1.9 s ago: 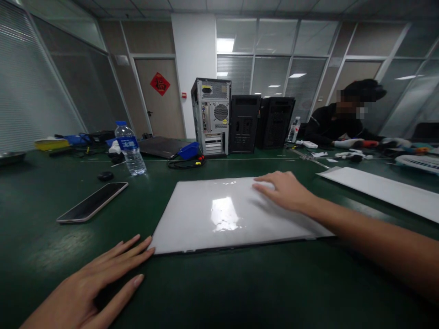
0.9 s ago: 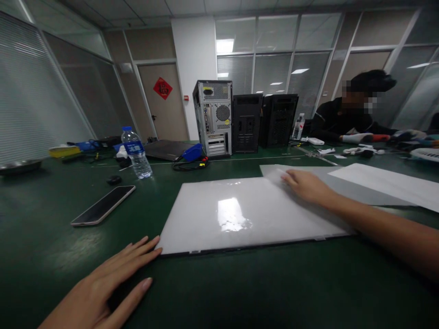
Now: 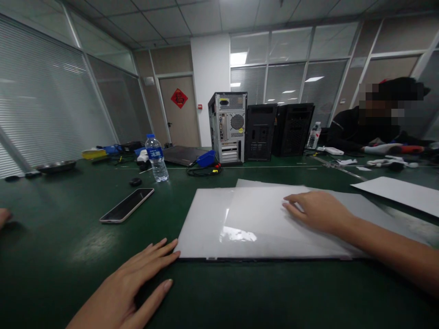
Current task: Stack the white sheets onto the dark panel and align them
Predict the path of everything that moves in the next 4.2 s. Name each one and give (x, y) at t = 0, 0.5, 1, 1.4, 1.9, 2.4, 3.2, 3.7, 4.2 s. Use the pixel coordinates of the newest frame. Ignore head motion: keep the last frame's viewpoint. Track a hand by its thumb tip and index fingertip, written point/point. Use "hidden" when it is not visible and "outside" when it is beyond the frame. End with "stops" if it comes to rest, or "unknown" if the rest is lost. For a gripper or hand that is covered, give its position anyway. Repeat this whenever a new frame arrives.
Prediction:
frosted translucent sheet: (312, 218) (282, 221) (272, 218) (269, 220) stops
right hand: (286, 206)/(286, 202) (282, 214)/(276, 210) (277, 226)/(270, 216) (276, 234)/(267, 219) (278, 232)/(266, 220) stops

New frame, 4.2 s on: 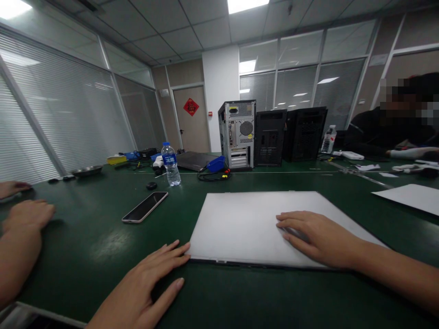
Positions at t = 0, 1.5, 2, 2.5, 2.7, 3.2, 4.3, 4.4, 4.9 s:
opaque white sheet: (414, 198) (414, 198) (414, 198) outside (411, 219) (361, 231) (283, 232) (280, 232) (278, 231)
left hand: (182, 282)/(192, 257) (183, 281)/(195, 256) (183, 281)/(192, 255) (183, 283)/(195, 256) (184, 281)/(194, 255) (183, 283)/(193, 256) (184, 282)/(193, 257) (184, 282)/(192, 257) (184, 279)/(191, 248)
right hand: (287, 237)/(275, 227) (288, 237)/(278, 228) (368, 194)/(373, 189) (368, 195)/(372, 197) (328, 195)/(328, 193) (310, 213)/(310, 214) (294, 226)/(286, 219) (292, 229)/(282, 221) (290, 247)/(278, 226)

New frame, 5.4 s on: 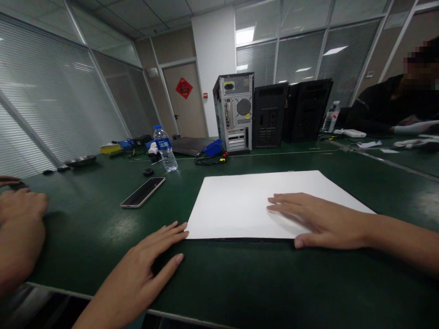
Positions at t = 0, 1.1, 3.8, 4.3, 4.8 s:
dark flat display panel: (274, 207) (274, 207) (305, 189) (292, 196) (299, 197)
opaque white sheet: (272, 205) (279, 206) (304, 183) (284, 187) hidden
left hand: (182, 256)/(190, 233) (177, 256)/(191, 229) (236, 244)/(238, 221) (222, 211)/(217, 217) (224, 204)/(218, 210)

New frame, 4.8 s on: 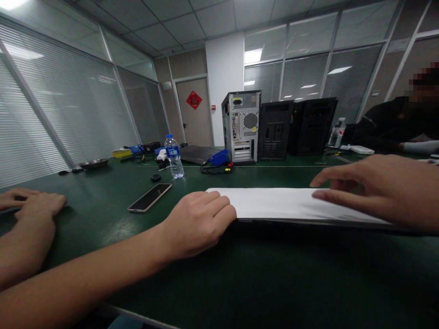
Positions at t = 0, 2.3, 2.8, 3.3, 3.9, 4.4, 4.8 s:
dark flat display panel: (305, 212) hidden (319, 225) (274, 210) (271, 211) (273, 214) (275, 218)
opaque white sheet: (302, 203) outside outside outside outside outside outside
left hand: (232, 215)/(225, 221) (180, 283)/(191, 263) (184, 275)/(187, 236) (196, 276)/(201, 239) (199, 276)/(203, 238) unknown

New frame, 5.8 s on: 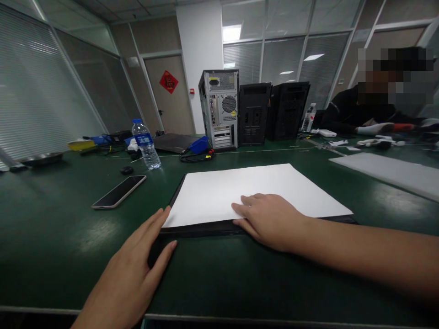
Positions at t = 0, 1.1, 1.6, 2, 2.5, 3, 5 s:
frosted translucent sheet: (394, 175) (394, 175) (357, 184) (336, 189) (317, 194) (260, 200) (253, 198)
left hand: (174, 242)/(170, 211) (177, 244)/(176, 225) (175, 244)/(175, 225) (176, 244)/(176, 225) (177, 244)/(177, 224) (172, 242)/(167, 226) (179, 249)/(185, 230)
right hand: (235, 222)/(236, 213) (282, 189)/(270, 177) unknown

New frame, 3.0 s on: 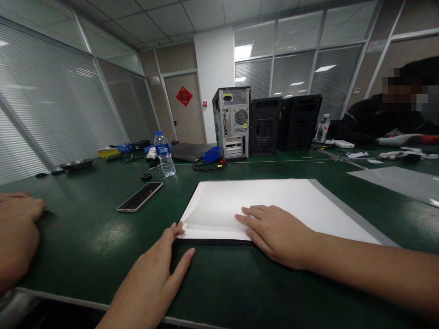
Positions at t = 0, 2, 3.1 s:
frosted translucent sheet: (278, 212) (268, 210) (268, 210)
glossy clear sheet: (405, 184) hidden (278, 210)
left hand: (191, 248)/(185, 232) (197, 255)/(201, 236) (192, 254)/(192, 232)

